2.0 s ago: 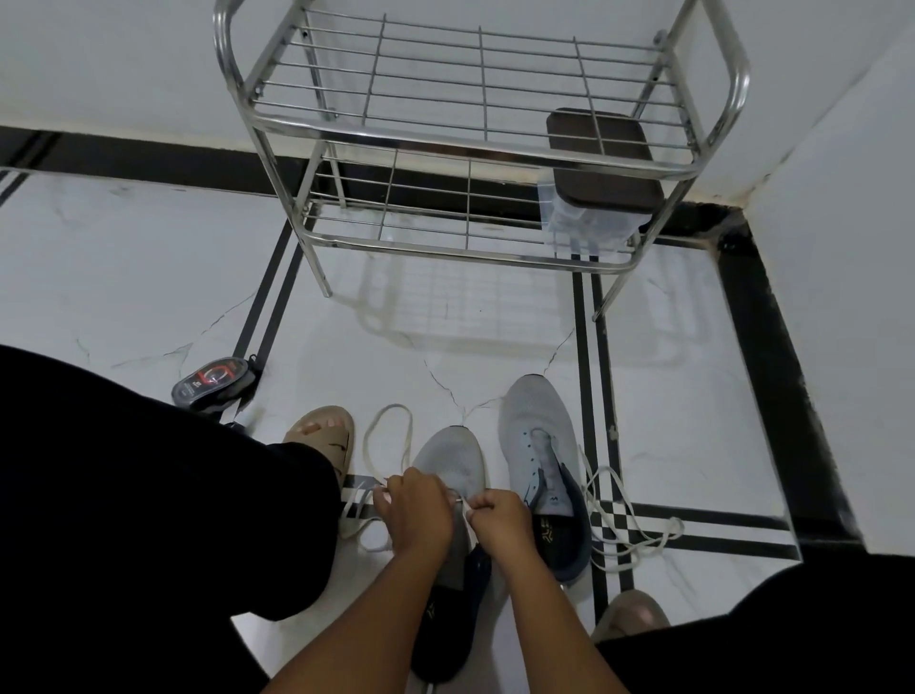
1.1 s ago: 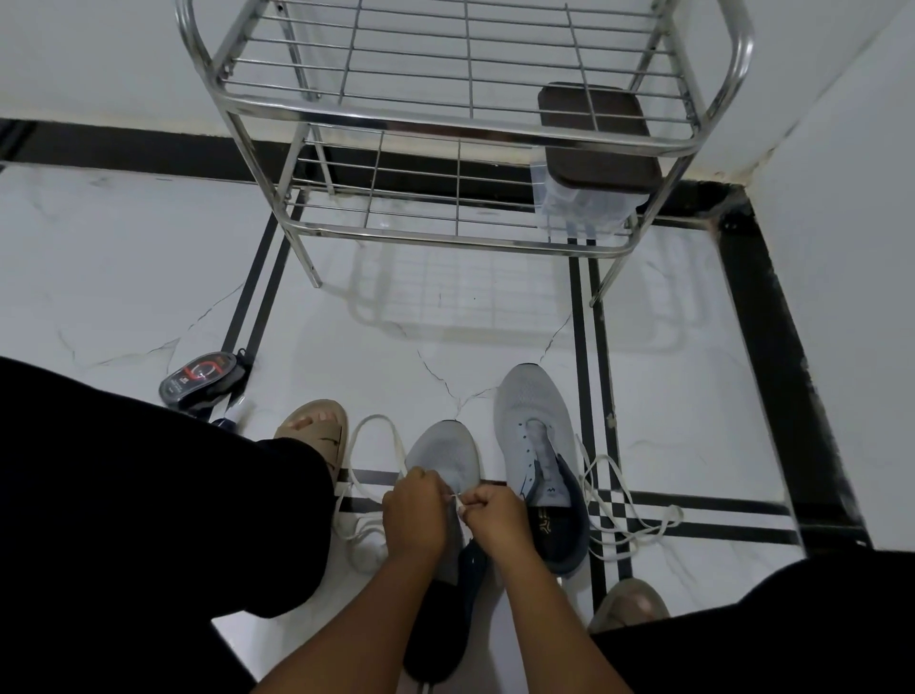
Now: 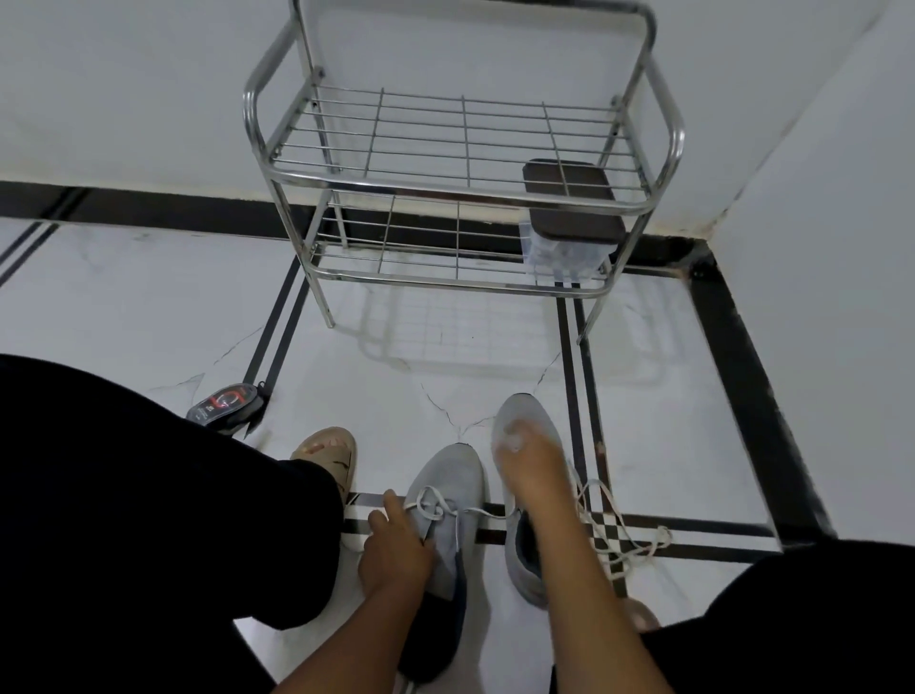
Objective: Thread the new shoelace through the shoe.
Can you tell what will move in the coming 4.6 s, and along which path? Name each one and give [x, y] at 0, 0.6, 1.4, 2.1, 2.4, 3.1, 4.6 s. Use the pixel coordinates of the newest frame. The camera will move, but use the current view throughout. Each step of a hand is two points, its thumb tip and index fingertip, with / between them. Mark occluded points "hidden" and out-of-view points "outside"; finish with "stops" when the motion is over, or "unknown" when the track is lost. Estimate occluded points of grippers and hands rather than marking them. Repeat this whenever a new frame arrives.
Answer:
grey sneaker: [442, 558] [435, 547] [430, 578] stops
white shoelace: [446, 507] [466, 498] [463, 500] [469, 393] [483, 368] [503, 352] [508, 378]
left hand: [430, 532]/[384, 489] [420, 529]/[416, 480] [422, 488]/[416, 497] [462, 260]/[434, 272] [479, 116]/[472, 143] [575, 104]/[556, 111] [599, 124]/[593, 129]
right hand: [511, 429]/[509, 425] [510, 476]/[512, 458] [492, 464]/[479, 457] [563, 132]/[558, 132] [610, 49]/[613, 51] [603, 62]/[604, 49] [611, 51]/[606, 44]

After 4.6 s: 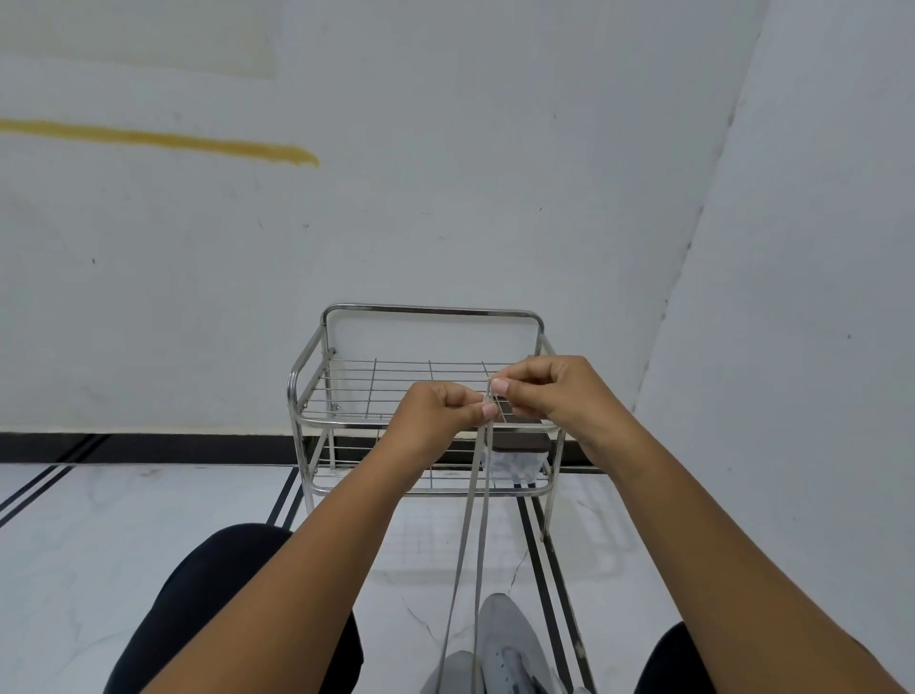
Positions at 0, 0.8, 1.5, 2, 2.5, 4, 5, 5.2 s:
grey sneaker: [455, 675] [455, 675] [455, 675] [454, 673] outside outside outside outside
white shoelace: [470, 541] [470, 546] outside outside outside outside outside outside
left hand: [496, 407]/[495, 407] [498, 407]/[497, 410] [382, 638]/[381, 632] outside outside outside [439, 648]/[443, 662] [451, 616]/[461, 628]
right hand: [494, 383]/[492, 380] [488, 388]/[489, 385] [502, 617]/[488, 615] outside outside outside outside [448, 652]/[436, 641]

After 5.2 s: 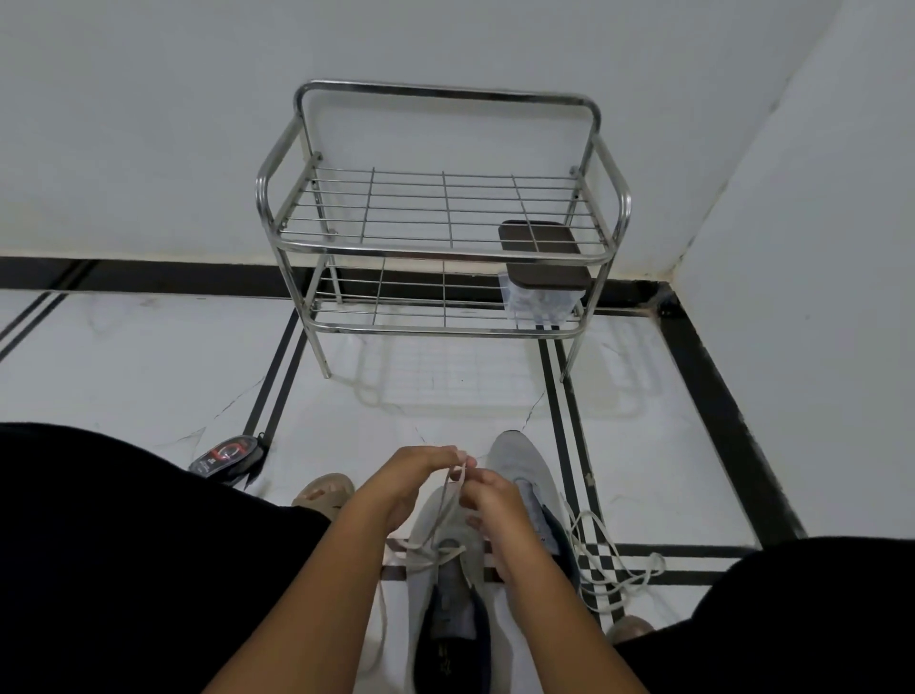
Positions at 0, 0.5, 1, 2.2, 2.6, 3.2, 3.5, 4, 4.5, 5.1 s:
white shoelace: [435, 538] [433, 525] [435, 526] [420, 539] [414, 546] [415, 547] [416, 548] [410, 546] [469, 541] [459, 550]
left hand: [464, 460]/[475, 469] [445, 442]/[443, 452] [380, 490]/[345, 495] [441, 530]/[435, 541] [439, 556]/[444, 571] [442, 557]/[445, 574] [442, 559]/[450, 573] [453, 554]/[450, 552] [432, 566]/[399, 546] [430, 573]/[415, 567]
right hand: [460, 489]/[448, 479] [472, 478]/[462, 486] [502, 493]/[492, 496] [467, 558]/[472, 567] [485, 587]/[478, 588] [487, 587]/[469, 584] [486, 588]/[475, 590] [473, 555]/[476, 562] [690, 419]/[684, 419] [538, 524]/[543, 515]

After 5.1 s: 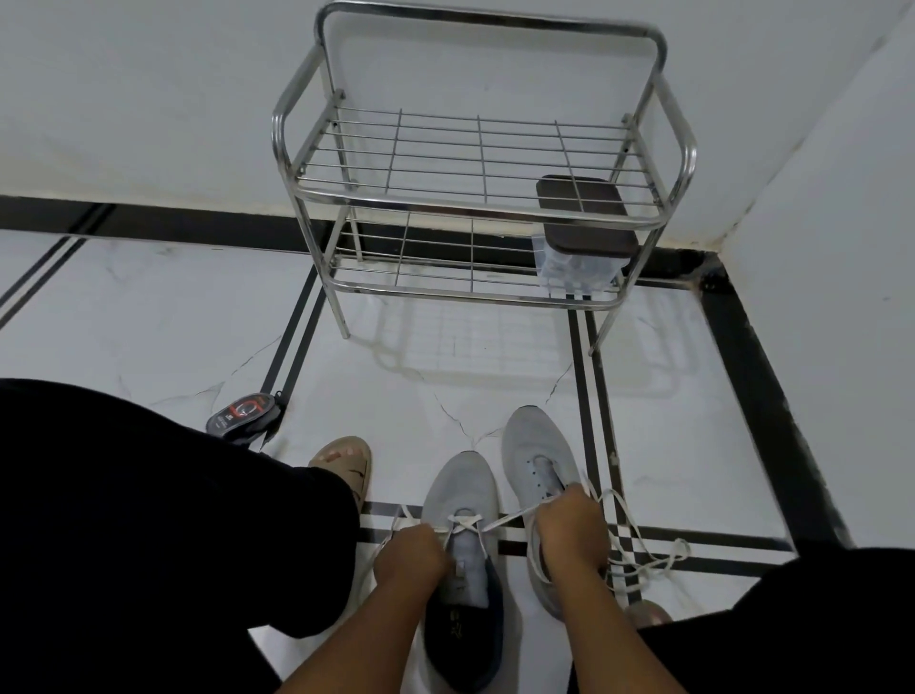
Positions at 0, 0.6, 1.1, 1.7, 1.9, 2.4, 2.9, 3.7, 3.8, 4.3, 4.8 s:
white shoelace: [476, 524] [475, 522] [467, 521] [457, 525] [458, 527] [469, 526] [435, 529] [452, 531] stops
left hand: [446, 544]/[430, 537] [430, 520]/[424, 515] [432, 552]/[436, 553] [427, 547]/[433, 548] [428, 547]/[434, 548] [440, 540]/[443, 547] [293, 409]/[303, 415] [392, 520]/[372, 517] [418, 519]/[411, 499] [424, 541]/[417, 547] [453, 488]/[453, 490]
right hand: [560, 504]/[565, 495] [496, 516]/[503, 515] [484, 509]/[473, 516] [469, 531]/[465, 533] [473, 533]/[465, 540] [480, 564]/[500, 549] [499, 581]/[507, 574] [504, 553]/[508, 549] [503, 554]/[507, 549] [501, 558]/[506, 548] [483, 529]/[505, 546]

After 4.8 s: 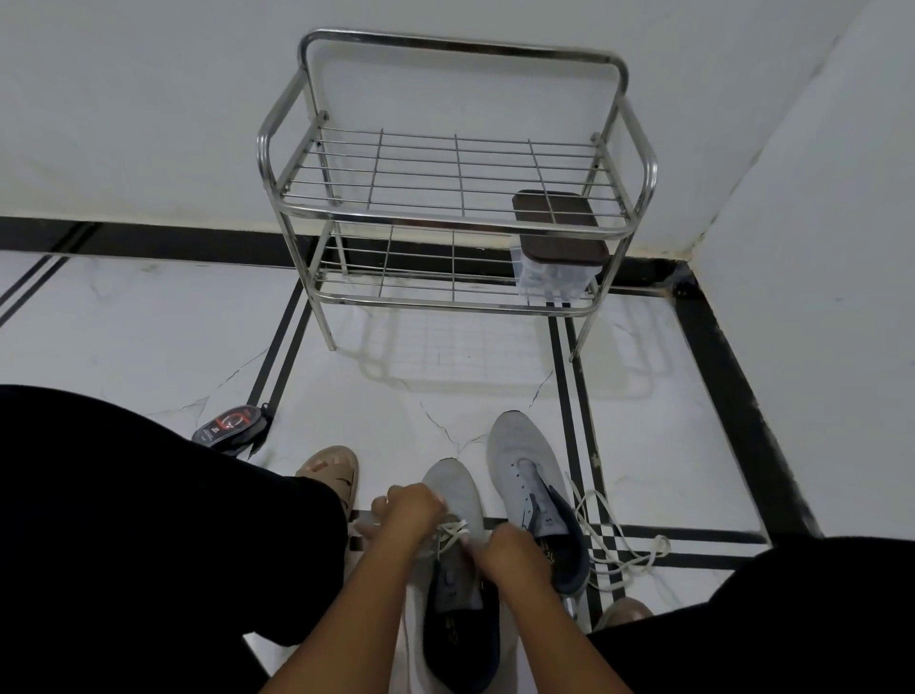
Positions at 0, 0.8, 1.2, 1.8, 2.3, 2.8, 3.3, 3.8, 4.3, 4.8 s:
white shoelace: [445, 534] [448, 524] [442, 512] [449, 526] [436, 529] [445, 532] stops
left hand: [437, 491]/[438, 493] [433, 483]/[443, 506] [385, 514]/[383, 528] [472, 468]/[482, 472] [448, 521]/[449, 529] [444, 543]/[440, 542] [455, 548]/[442, 545] [453, 544]/[449, 554] [455, 539]/[454, 551] [455, 544]/[457, 547]
right hand: [468, 531]/[491, 548] [523, 427]/[514, 422] [558, 423]/[554, 414] [485, 461]/[483, 461] [468, 550]/[466, 556] [487, 558]/[477, 559] [491, 558]/[484, 559] [488, 558]/[483, 560] [485, 550]/[482, 552] [486, 543]/[486, 544]

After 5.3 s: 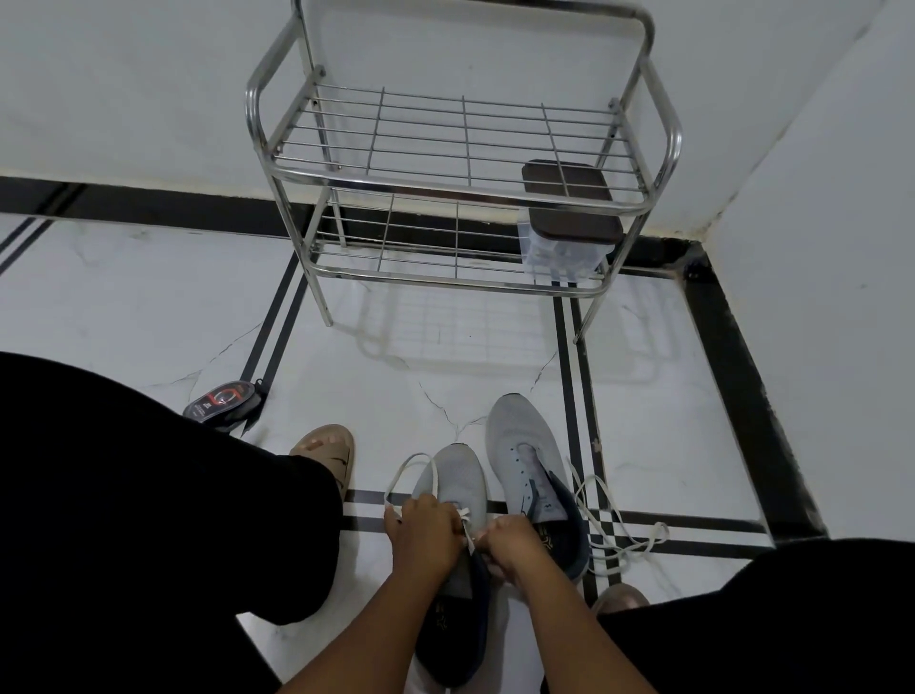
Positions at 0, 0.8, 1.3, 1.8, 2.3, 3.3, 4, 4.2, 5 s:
grey sneaker: [455, 564] [445, 557] [451, 552] [450, 554] [445, 552] [445, 553] [445, 556] [449, 554] [449, 525]
white shoelace: [450, 515] [445, 519] [453, 515] [457, 514] [446, 513] [443, 515] [447, 517] [455, 521] [454, 497]
left hand: [458, 533]/[452, 523] [422, 541]/[410, 534] [412, 521]/[413, 527] [431, 542]/[423, 540] [413, 549]/[425, 548] [415, 549]/[424, 547] [420, 532]/[421, 549] [421, 534]/[423, 550] [407, 495]/[403, 506]
right hand: [481, 531]/[473, 530] [492, 523]/[493, 524] [491, 525]/[490, 530] [497, 455]/[485, 442] [453, 527]/[448, 527] [447, 533]/[447, 527] [457, 542]/[475, 523] [478, 589]/[492, 568] [474, 520]/[493, 494]

